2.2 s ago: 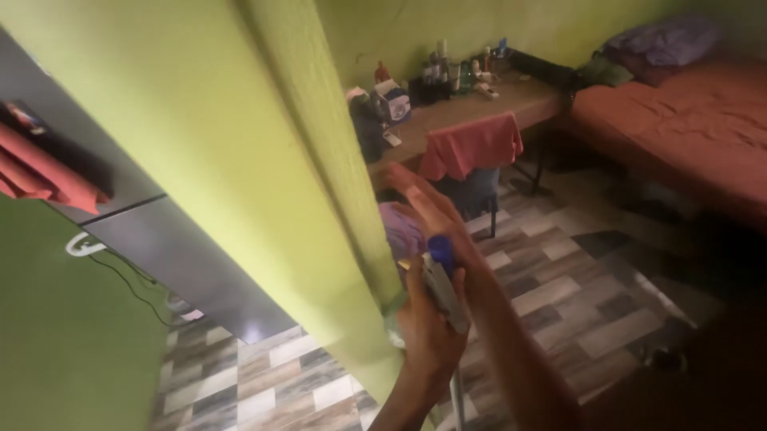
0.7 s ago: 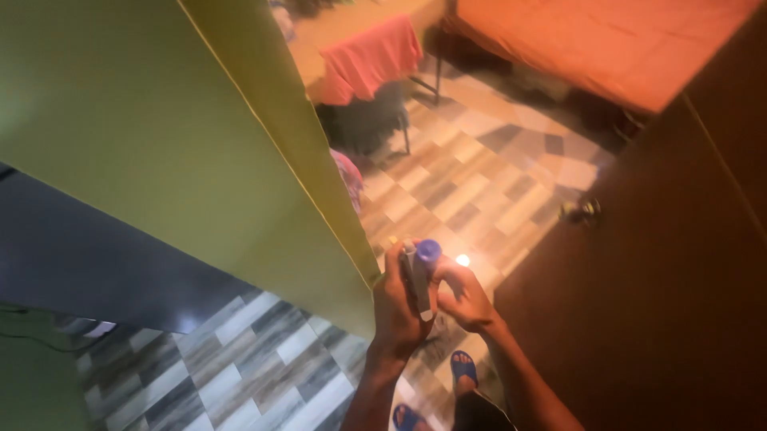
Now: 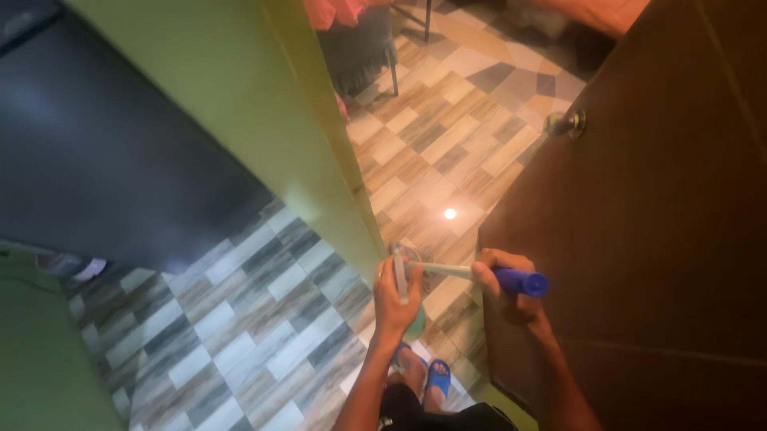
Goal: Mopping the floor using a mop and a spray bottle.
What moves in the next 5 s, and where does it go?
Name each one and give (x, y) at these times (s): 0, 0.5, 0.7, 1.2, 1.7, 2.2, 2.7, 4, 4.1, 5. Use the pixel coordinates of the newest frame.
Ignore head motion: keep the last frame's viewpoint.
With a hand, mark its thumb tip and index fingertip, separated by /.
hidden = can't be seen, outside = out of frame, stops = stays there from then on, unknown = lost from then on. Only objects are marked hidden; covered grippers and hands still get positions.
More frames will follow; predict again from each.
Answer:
mop with white pole and blue grip: (453, 271) (464, 292) (450, 299) (435, 316) (421, 306) (432, 309) (440, 309) (495, 307) (528, 323) (443, 186)
green spray bottle with grey trigger head: (405, 291) (425, 310) (417, 314) (411, 298) (384, 300) (399, 305) (405, 307) (439, 308) (481, 326) (422, 224)
left hand: (419, 266)/(406, 259) (439, 279)/(431, 286) (432, 283)/(425, 285) (431, 270)/(427, 269) (398, 268)/(393, 269) (423, 273)/(412, 277) (430, 278)/(418, 280) (454, 297)/(441, 270) (493, 320)/(482, 275) (429, 221)/(423, 198)
right hand: (477, 266)/(484, 283) (492, 288)/(495, 307) (478, 301)/(482, 321) (453, 318)/(456, 338) (445, 305)/(449, 323) (457, 310)/(460, 327) (464, 310)/(466, 326) (583, 315)/(580, 325) (692, 335)/(683, 346) (459, 223)/(457, 226)

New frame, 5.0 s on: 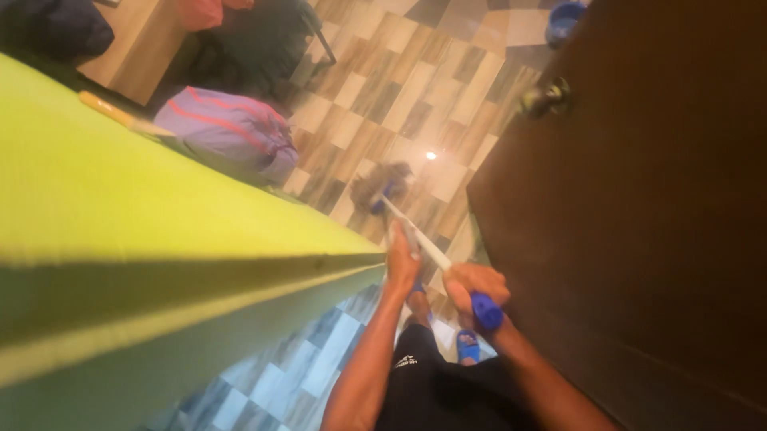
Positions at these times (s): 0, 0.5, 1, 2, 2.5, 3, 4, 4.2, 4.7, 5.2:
mop with white pole and blue grip: (422, 238) (359, 149) (476, 172) (337, 169) (449, 258) (401, 167) (454, 214) (408, 167) (328, 104) (442, 252)
green spray bottle with grey trigger head: (410, 245) (379, 210) (469, 198) (377, 268) (408, 281) (362, 322) (394, 289) (378, 283) (355, 309) (409, 307)
left hand: (417, 239)/(403, 216) (385, 207)/(366, 183) (477, 206)/(467, 174) (387, 252)/(363, 236) (416, 271)/(416, 242) (370, 317)/(364, 282) (402, 283)/(399, 246) (390, 274)/(382, 239) (365, 298)/(353, 263) (419, 304)/(420, 265)
right hand: (452, 281)/(451, 282) (397, 188)/(397, 192) (520, 143)/(533, 182) (381, 192)/(382, 191) (487, 307)/(497, 323) (427, 199)/(429, 199) (517, 253)/(514, 264) (446, 212)/(441, 208) (349, 137)/(352, 135) (464, 312)/(461, 306)

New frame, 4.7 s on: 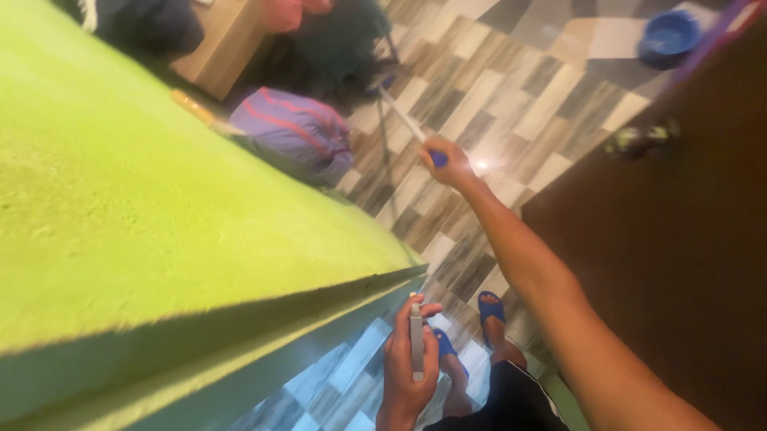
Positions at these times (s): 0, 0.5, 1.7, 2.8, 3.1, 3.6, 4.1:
mop with white pole and blue grip: (404, 117) (516, 297) (528, 140) (559, 124) (539, 228) (572, 259) (520, 77)
green spray bottle with grey trigger head: (416, 342) (475, 354) (452, 363) (443, 361) (456, 361) (496, 318) (481, 264)
left hand: (427, 332)/(419, 294) (486, 351)/(493, 310) (461, 364)/(465, 323) (453, 357)/(455, 317) (466, 360)/(472, 319) (502, 323)/(513, 279) (484, 264)/(483, 225)
right hand: (420, 152)/(423, 151) (534, 367)/(532, 359) (528, 202)/(535, 200) (542, 165)/(545, 170) (521, 286)/(530, 293) (612, 337)/(617, 348) (524, 112)/(525, 119)

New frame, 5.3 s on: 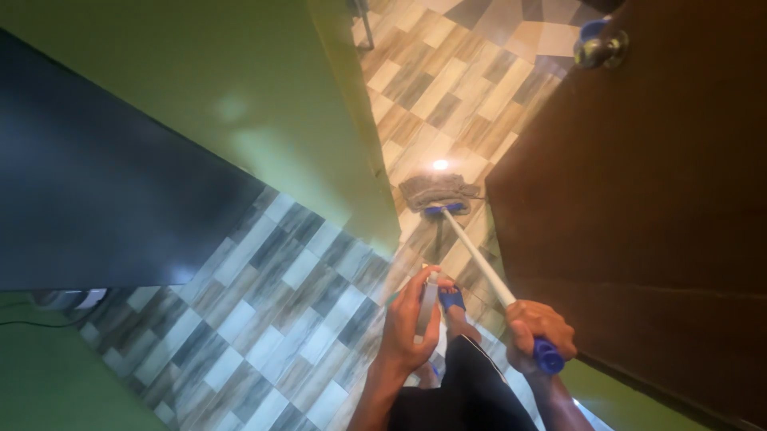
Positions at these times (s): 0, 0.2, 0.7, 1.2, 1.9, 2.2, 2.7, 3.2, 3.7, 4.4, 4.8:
mop with white pole and blue grip: (478, 257) (477, 213) (444, 65) (457, 129) (480, 342) (454, 301) (483, 224) outside (607, 388) (580, 326) outside
green spray bottle with grey trigger head: (427, 306) (419, 291) (415, 236) (438, 259) (418, 349) (382, 378) (449, 401) (579, 386) (555, 349) (535, 359) (589, 396)
left hand: (433, 307)/(434, 266) (425, 292)/(426, 251) (420, 234)/(419, 197) (444, 262)/(441, 223) (424, 341)/(423, 299) (392, 378)/(390, 342) (457, 395)/(445, 368) (592, 387)/(575, 353) (564, 349)/(550, 321) (543, 355)/(531, 329) (603, 403)/(592, 369)
right hand: (516, 314)/(520, 332) (519, 273)/(521, 289) (454, 90)/(454, 98) (470, 175)/(475, 178) (490, 394)/(496, 395) (442, 354)/(460, 366) (508, 279)/(512, 288) outside outside (627, 361)/(623, 366) outside

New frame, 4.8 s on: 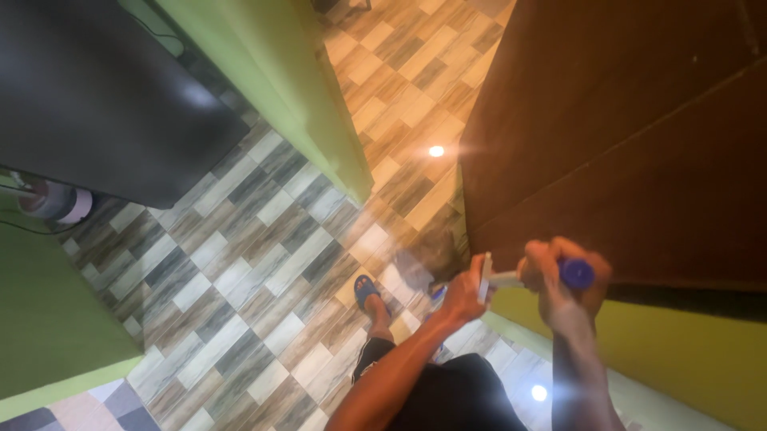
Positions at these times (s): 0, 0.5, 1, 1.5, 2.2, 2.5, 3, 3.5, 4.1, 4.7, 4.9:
mop with white pole and blue grip: (503, 279) (421, 197) (384, 100) (401, 92) outside (434, 12) outside outside (451, 25) outside outside
green spray bottle with grey trigger head: (483, 280) (423, 216) (342, 178) (338, 96) (359, 57) (365, 33) (371, 48) (374, 50) (382, 25) (372, 47) (382, 29)
left hand: (494, 287)/(488, 256) (426, 224)/(424, 191) (349, 175)/(351, 149) (346, 96)/(351, 62) (368, 58)/(372, 26) (376, 37)/outside (379, 51)/(384, 17) (381, 52)/(389, 17) (390, 30)/outside (377, 48)/(378, 14) (387, 33)/outside
right hand: (536, 251)/(549, 280) (464, 235)/(462, 259) (422, 137)/(417, 144) (399, 112)/(399, 118) (451, 21)/(452, 29) (414, 52)/(420, 62) (462, 14)/(462, 23) (441, 33)/(450, 32) (461, 65)/(462, 63) (437, 8)/(442, 6) (427, 28)/(433, 26)

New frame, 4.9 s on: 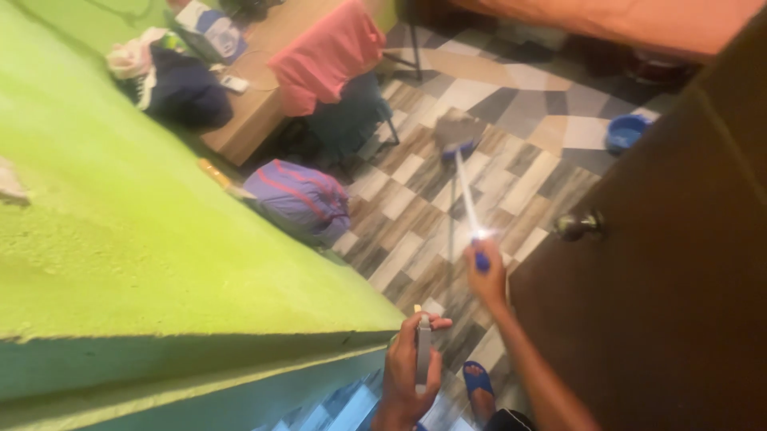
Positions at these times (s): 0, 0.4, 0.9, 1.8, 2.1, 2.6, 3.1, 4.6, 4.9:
mop with white pole and blue grip: (466, 195) (494, 292) (466, 199) (471, 267) (438, 217) (398, 173) (454, 278) (403, 224) (384, 216)
green spray bottle with grey trigger head: (423, 353) (439, 332) (422, 334) (428, 317) (419, 317) (424, 354) (432, 356) (410, 332) (420, 359)
left hand: (429, 350)/(425, 312) (448, 333)/(450, 298) (430, 330)/(426, 296) (435, 315)/(432, 281) (426, 313)/(424, 279) (426, 348)/(424, 312) (441, 355)/(440, 316) (414, 327)/(417, 296) (425, 352)/(423, 322)
right hand: (468, 249)/(474, 246) (524, 356)/(527, 365) (484, 220)/(484, 227) (514, 301)/(513, 306) (469, 252)/(466, 256) (408, 200)/(413, 197) (492, 318)/(498, 329) (428, 247)/(422, 251) (402, 235)/(400, 235)

